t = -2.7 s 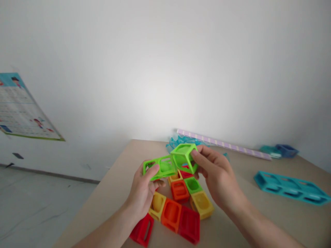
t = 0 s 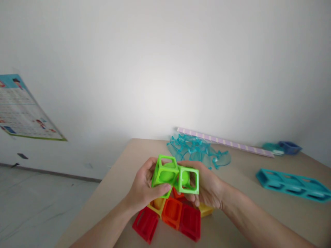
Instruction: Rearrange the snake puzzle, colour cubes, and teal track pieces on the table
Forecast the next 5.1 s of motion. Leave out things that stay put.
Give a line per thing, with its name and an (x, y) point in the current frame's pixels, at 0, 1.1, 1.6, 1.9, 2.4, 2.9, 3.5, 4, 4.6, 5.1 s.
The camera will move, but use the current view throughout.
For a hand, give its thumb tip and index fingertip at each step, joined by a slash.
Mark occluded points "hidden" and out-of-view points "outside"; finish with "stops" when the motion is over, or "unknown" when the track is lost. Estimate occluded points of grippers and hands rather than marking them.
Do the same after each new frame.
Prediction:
green two-cube block: (164, 176) (152, 172) (164, 153) (163, 154) (162, 154) (162, 154) (169, 158) (174, 157) (174, 155) (176, 157)
green cube: (188, 180) (163, 154) (171, 138) (170, 142) (168, 142) (169, 142) (177, 145) (175, 145) (185, 167) (188, 167)
green cube: (193, 183) (193, 183) (173, 185) (172, 185) (169, 185) (185, 173) (191, 168) (201, 157) (194, 153) (196, 154)
left hand: (170, 186)/(166, 164) (157, 161)/(155, 156) (166, 144)/(163, 142) (167, 146)/(162, 145) (166, 146)/(161, 145) (167, 146)/(163, 145) (174, 151)/(166, 146) (175, 153)/(167, 147) (179, 156)/(173, 146) (181, 157)/(174, 148)

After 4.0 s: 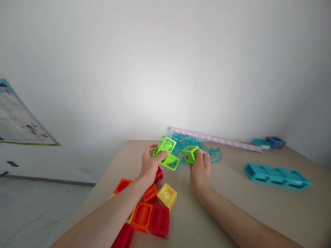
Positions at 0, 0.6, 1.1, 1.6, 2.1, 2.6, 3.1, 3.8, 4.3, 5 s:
green two-cube block: (167, 156) (166, 154) (168, 156) (168, 158) (169, 157) (170, 157) (166, 145) (169, 149) (167, 153) (167, 155)
green cube: (168, 145) (177, 165) (179, 165) (182, 165) (183, 165) (184, 163) (170, 160) (178, 163) (177, 166) (178, 167)
green cube: (190, 155) (182, 151) (182, 152) (182, 152) (183, 150) (183, 149) (179, 151) (184, 150) (182, 153) (182, 153)
left hand: (167, 152)/(159, 147) (170, 155)/(165, 146) (173, 155)/(166, 147) (175, 157)/(164, 147) (170, 153)/(164, 146) (171, 156)/(166, 142) (168, 152)/(159, 147) (170, 153)/(166, 146) (170, 153)/(163, 150) (170, 153)/(162, 152)
right hand: (199, 152)/(193, 150) (188, 155)/(187, 143) (182, 159)/(186, 145) (180, 161)/(188, 144) (184, 160)/(190, 145) (187, 157)/(188, 144) (171, 169)/(189, 146) (173, 167)/(191, 145) (173, 169)/(187, 145) (171, 169)/(186, 145)

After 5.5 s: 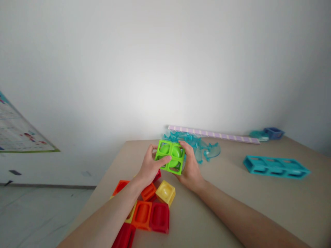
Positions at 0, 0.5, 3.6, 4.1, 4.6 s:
green two-cube block: (163, 155) (162, 154) (234, 150) (232, 149) (240, 146)
green cube: (175, 166) (175, 166) (245, 154) (242, 155) hidden
green cube: (177, 152) (177, 151) (248, 144) (242, 143) (250, 144)
right hand: (169, 167)/(180, 144) (173, 172)/(181, 144) (258, 152)/(258, 137) (238, 153)/(238, 138) (243, 145)/(244, 138)

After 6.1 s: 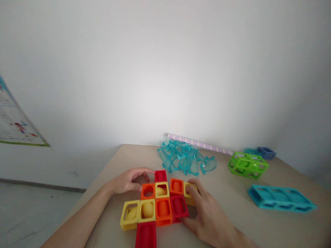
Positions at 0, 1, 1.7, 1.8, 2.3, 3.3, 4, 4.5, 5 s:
red cube: (161, 177) (165, 181) (164, 183) (162, 179) (162, 177) (166, 237) (167, 191) (164, 187) (164, 190)
red cube: (179, 208) (180, 221) (184, 225) (183, 224) (182, 228) (185, 235) (194, 198) (179, 200) (181, 197)
orange cube: (163, 211) (164, 225) stops
orange cube: (177, 187) (177, 197) (176, 200) stops
orange cube: (148, 192) (149, 194) (148, 199) stops
yellow cube: (190, 192) (193, 204) hidden hidden hidden hidden (195, 208) stops
yellow cube: (162, 190) (163, 200) stops
yellow cube: (147, 211) (146, 222) stops
yellow cube: (130, 214) (129, 227) stops
left hand: (143, 190)/(154, 175) (148, 195)/(152, 189) (165, 190)/(163, 186) (165, 190)/(162, 183) (164, 188)/(158, 184) outside/(155, 236) (167, 192)/(170, 187) (167, 203)/(171, 186) (168, 205)/(174, 192)
right hand: (184, 213)/(183, 197) (186, 199)/(185, 195) (183, 245)/(174, 215) (183, 239)/(173, 217) (178, 241)/(174, 220) (179, 218)/(185, 226) (204, 189)/(198, 197) (190, 212)/(186, 191) (190, 204)/(180, 189)

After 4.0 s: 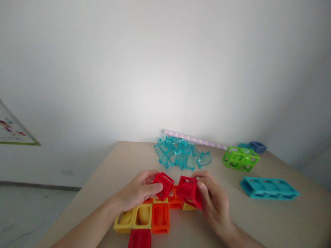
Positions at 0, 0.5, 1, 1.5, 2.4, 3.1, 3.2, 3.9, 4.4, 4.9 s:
red cube: (163, 186) (160, 182) (160, 184) (161, 186) (159, 188) (158, 193) (158, 189) (159, 188) (152, 178) (150, 177)
red cube: (190, 192) (175, 194) (177, 191) (178, 195) (176, 198) (175, 209) (175, 204) (177, 198) (169, 183) (167, 179)
red cube: (140, 239) (140, 239) (140, 239) (140, 239) (140, 239) (140, 239) (140, 239) (137, 246) (188, 208) (184, 180)
left hand: (163, 186)/(166, 181) (163, 197)/(167, 181) (164, 199)/(170, 187) (166, 199)/(168, 193) (165, 204)/(168, 194) (163, 212)/(166, 199) (164, 207)/(167, 195) (167, 203)/(170, 192) (160, 185)/(166, 178) (161, 185)/(167, 174)
right hand: (199, 182)/(193, 190) (185, 205)/(182, 185) (186, 197)/(176, 183) (180, 204)/(176, 187) (179, 204)/(175, 188) (173, 209)/(168, 197) (173, 209)/(170, 197) outside (208, 217)/(203, 215) (190, 190)/(192, 191)

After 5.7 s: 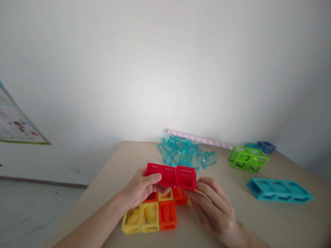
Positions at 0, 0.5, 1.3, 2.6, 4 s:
red cube: (154, 173) (159, 181) (158, 180) (160, 181) (269, 206)
red cube: (168, 176) (175, 189) (174, 190) (178, 185) (296, 214)
red cube: (186, 178) (194, 199) (193, 203) (195, 189) (330, 221)
left hand: (162, 177)/(169, 175) (167, 189)/(171, 186) (165, 188)/(171, 185) (163, 192)/(169, 184) (149, 170)/(154, 167)
right hand: (195, 196)/(187, 193) (187, 200)/(190, 176) (187, 202)/(187, 186) (186, 196)/(185, 176) (261, 189)/(254, 172)

